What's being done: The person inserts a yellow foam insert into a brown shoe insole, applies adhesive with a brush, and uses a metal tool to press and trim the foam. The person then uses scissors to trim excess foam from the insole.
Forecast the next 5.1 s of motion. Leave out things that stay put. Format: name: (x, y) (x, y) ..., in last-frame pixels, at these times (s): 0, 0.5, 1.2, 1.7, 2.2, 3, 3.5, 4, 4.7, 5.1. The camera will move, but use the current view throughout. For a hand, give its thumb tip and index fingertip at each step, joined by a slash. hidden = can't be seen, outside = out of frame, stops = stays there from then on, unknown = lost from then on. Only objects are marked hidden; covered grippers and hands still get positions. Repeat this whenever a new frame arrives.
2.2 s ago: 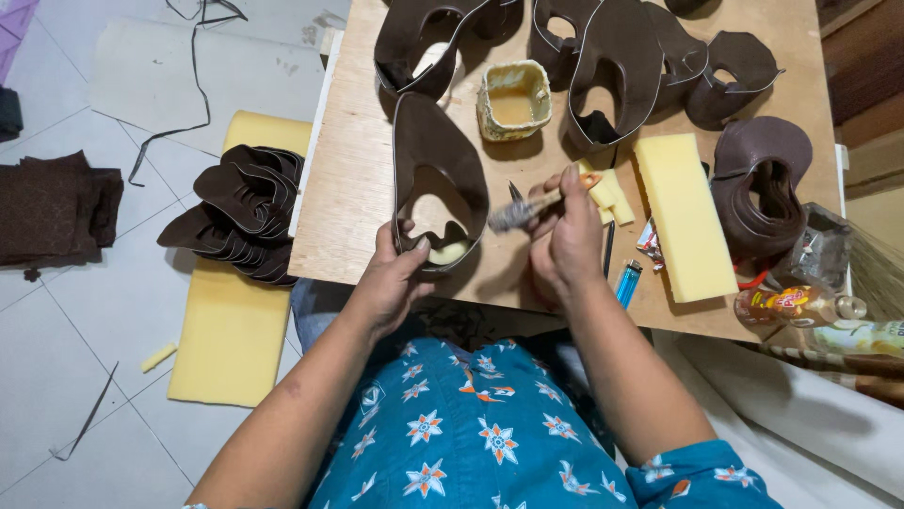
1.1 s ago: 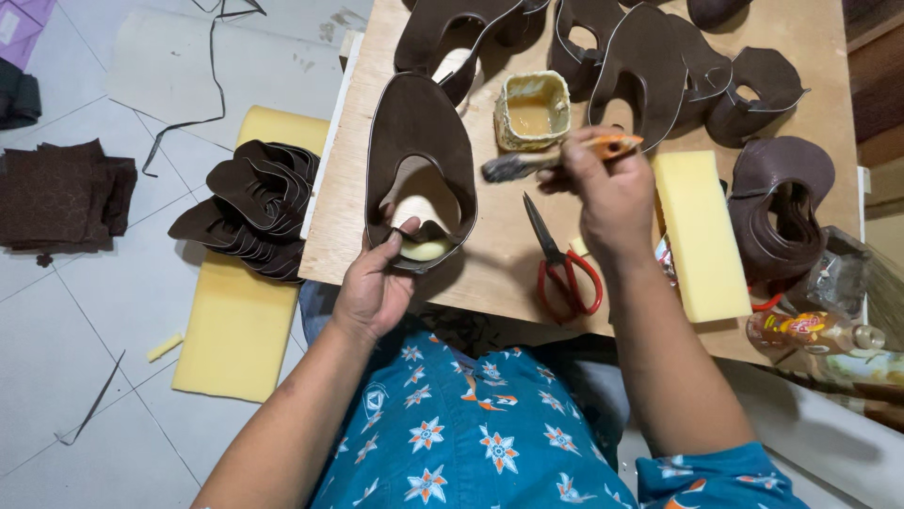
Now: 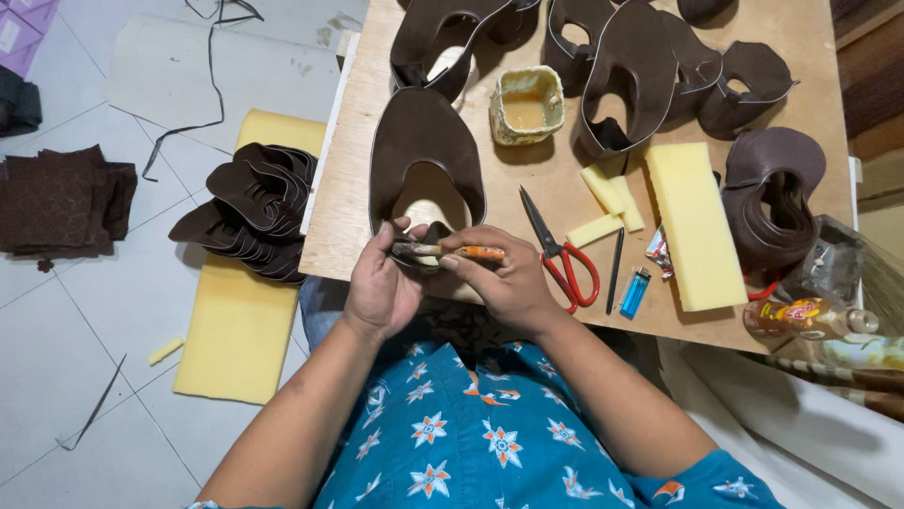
brown leather shoe upper with foam padding: (427, 173) (437, 172) (427, 180) (403, 182) (425, 176) (410, 187) (416, 191) (425, 185) (410, 205) (400, 200)
glue brush with orange handle: (449, 250) (469, 259) (568, 189) stops
thin metal tool: hidden hidden hidden hidden hidden hidden hidden hidden (827, 370) (648, 295)
left hand: (381, 224)/(404, 221) (399, 237)/(404, 219) (403, 233)/(394, 215) (417, 244)/(399, 232) (430, 243)/(411, 224) (406, 238)/(401, 222) (420, 242)/(411, 231) (436, 250)/(417, 232) (446, 253)/(377, 202) (425, 251)/(419, 243)
right hand: (453, 263)/(449, 249) (478, 259)/(471, 249) (606, 189)/(597, 189) (600, 205)/(611, 195) (607, 259)/(633, 249) (777, 321)/(778, 330) (778, 342)/(790, 348) (786, 344)/(790, 345) (763, 358)/(767, 362) (605, 295)/(595, 286)

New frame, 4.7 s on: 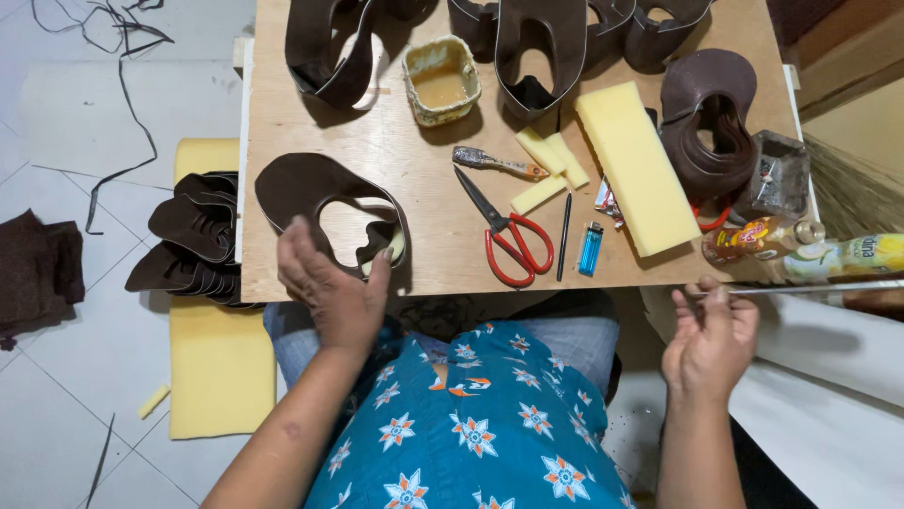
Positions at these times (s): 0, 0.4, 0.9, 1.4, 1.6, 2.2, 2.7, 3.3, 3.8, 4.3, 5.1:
brown leather shoe upper with foam padding: (333, 212) (330, 207) (362, 237) (388, 267) (389, 265) (394, 266) (394, 264) (388, 259) (388, 260) (392, 261) (409, 277)
thin metal tool: (784, 288) (596, 252) (454, 210) (484, 212) (490, 224) (493, 215) (460, 215) (449, 216) (441, 216) (458, 217) (474, 198)
left hand: (386, 252)/(295, 217) (369, 254)/(360, 247) (423, 243)/(424, 245) (423, 236)/(405, 219) (426, 239)/(410, 218) (430, 238)/(416, 221) (430, 235)/(396, 210) (413, 205)/(398, 212) (419, 214)/(386, 206) (413, 209)/(398, 214) (402, 254)/(406, 214)
right hand: (723, 289)/(728, 292) (553, 260)/(544, 254) (443, 262)/(459, 234) (477, 218)/(475, 213) (465, 230)/(462, 223) (467, 222)/(470, 212) (446, 217)/(443, 210) (434, 222)/(432, 209) (423, 220)/(419, 211) (444, 222)/(443, 214) (450, 207)/(448, 200)

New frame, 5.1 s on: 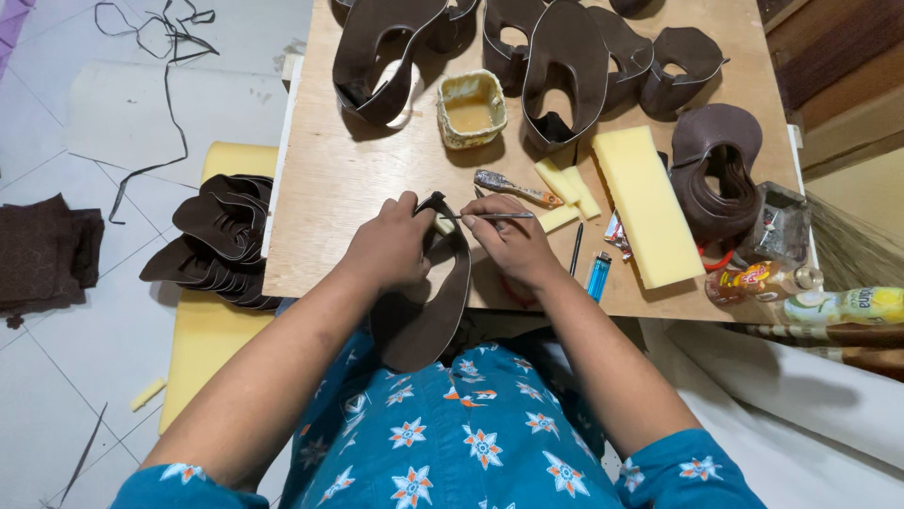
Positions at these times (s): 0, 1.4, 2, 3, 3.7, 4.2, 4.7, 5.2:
brown leather shoe upper with foam padding: (424, 286) (427, 286) (425, 286) (427, 286) (433, 284) (443, 288) stops
thin metal tool: (493, 216) (479, 229) (478, 226) (475, 219) (497, 213) (492, 224) (496, 230) (490, 236)
left hand: (420, 263)/(427, 226) (425, 217)/(434, 205) (419, 230)/(430, 220) (421, 223)/(431, 206) (421, 219)/(425, 207) (423, 225)/(420, 224) (424, 225)/(423, 226) (428, 226)/(441, 214)

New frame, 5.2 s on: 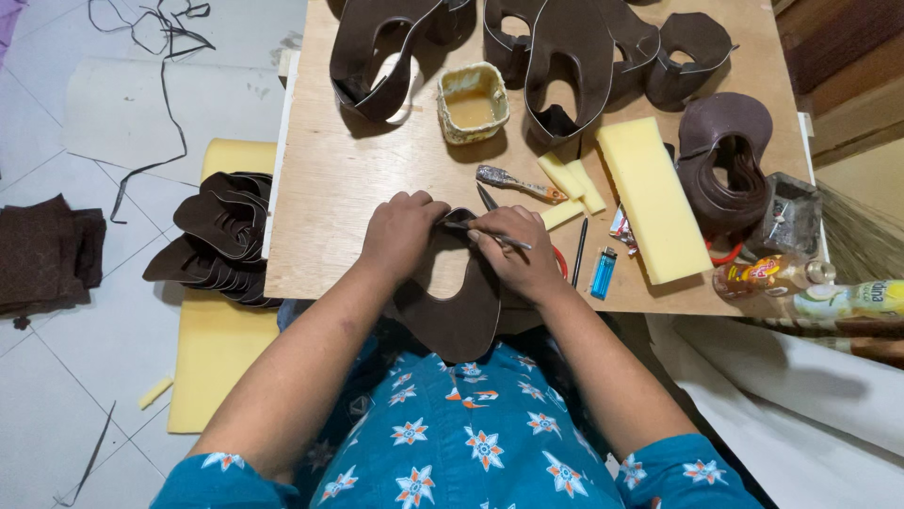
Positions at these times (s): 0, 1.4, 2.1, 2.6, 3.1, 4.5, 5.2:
brown leather shoe upper with foam padding: (449, 288) (449, 287) (444, 290) (440, 289) (450, 289) (449, 284) (443, 270)
thin metal tool: (493, 235) (480, 199) (469, 218) (461, 221) (480, 207) (514, 192) (492, 210)
left hand: (430, 225)/(443, 211) (434, 217)/(442, 215) (432, 228)/(445, 219) (433, 231)/(440, 217) (422, 233)/(429, 207) (414, 225)/(432, 212) (437, 198)/(443, 213)
right hand: (474, 238)/(473, 229) (468, 235)/(477, 196) (462, 240)/(469, 227) (468, 228)/(467, 222) (478, 228)/(479, 218) (501, 183)/(499, 177) (479, 212)/(477, 212)

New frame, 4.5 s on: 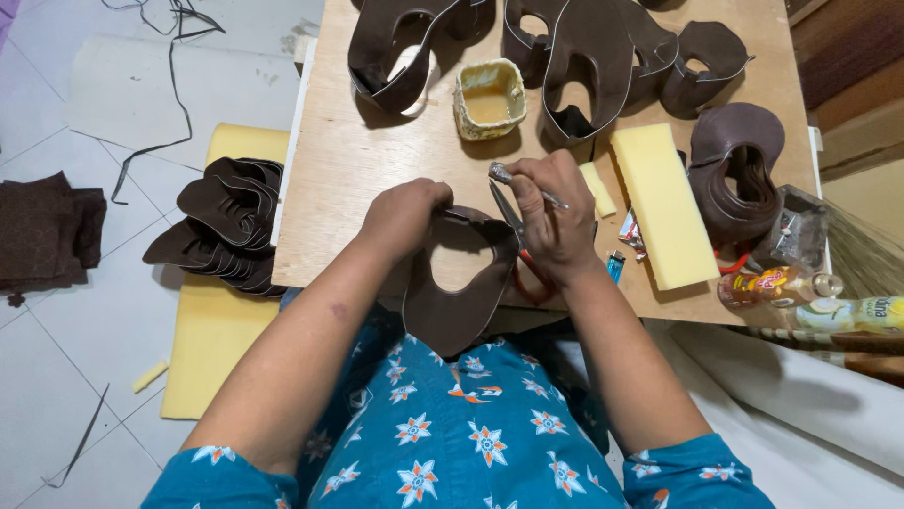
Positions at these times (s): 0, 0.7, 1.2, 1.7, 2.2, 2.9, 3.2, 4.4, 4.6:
brown leather shoe upper with foam padding: (458, 280) (451, 265) (409, 243) (410, 242) (415, 244) (421, 246) (453, 274) (457, 287) (453, 286)
thin metal tool: (531, 189) (506, 207) (522, 196) (515, 210) (520, 209) (532, 215) (526, 197) (469, 205) (459, 207)
left hand: (426, 219)/(444, 206) (448, 193)/(454, 208) (474, 218)/(462, 223) (478, 234)/(471, 213) (475, 237)/(475, 220) (478, 227)/(479, 201) (452, 205)/(460, 199) (436, 222)/(438, 220) (432, 228)/(445, 215)
right hand: (518, 180)/(517, 174) (493, 209)/(491, 208) (511, 195)/(513, 200) (502, 207)/(510, 209) (503, 206)/(509, 209) (513, 217)/(515, 218) (500, 207)/(501, 205) (466, 237)/(464, 199) (475, 222)/(477, 210)

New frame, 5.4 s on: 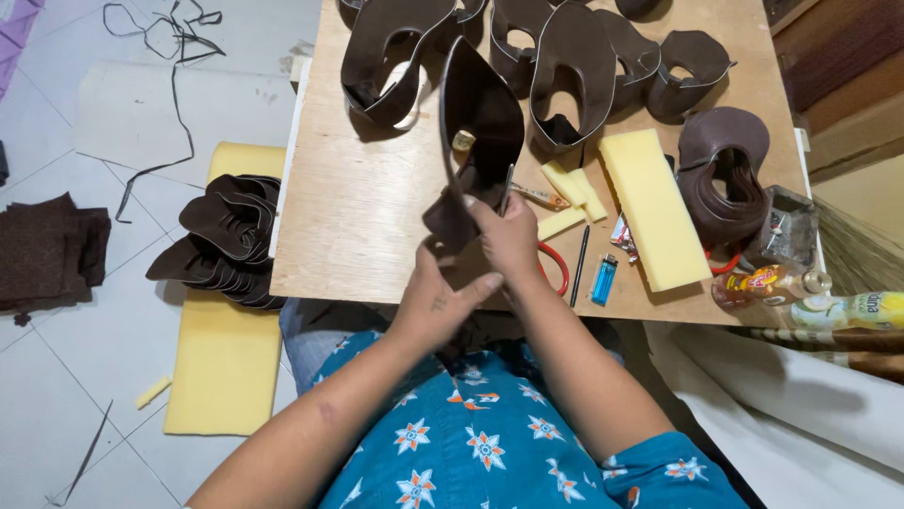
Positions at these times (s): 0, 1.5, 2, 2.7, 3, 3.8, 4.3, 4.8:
brown leather shoe upper with foam padding: (476, 144) (470, 197) (474, 222) (417, 295) (421, 304) (371, 259) (378, 265) (384, 263)
thin metal tool: (508, 184) hidden hidden hidden (460, 230) (455, 243) (462, 216) (485, 217)
left hand: (499, 272)/(457, 232) (427, 222)/(433, 209) (431, 260)/(444, 228) (388, 230)/(400, 217) (420, 234)/(427, 218) (437, 226)/(431, 221) (433, 235)/(438, 221) (436, 239)/(434, 213)
right hand: (470, 200)/(475, 201) (449, 216)/(456, 194) (478, 206)/(475, 196) (458, 246)/(460, 234) (456, 242)/(454, 232) (439, 260)/(459, 238) (455, 233)/(460, 215) (479, 189)/(474, 197)

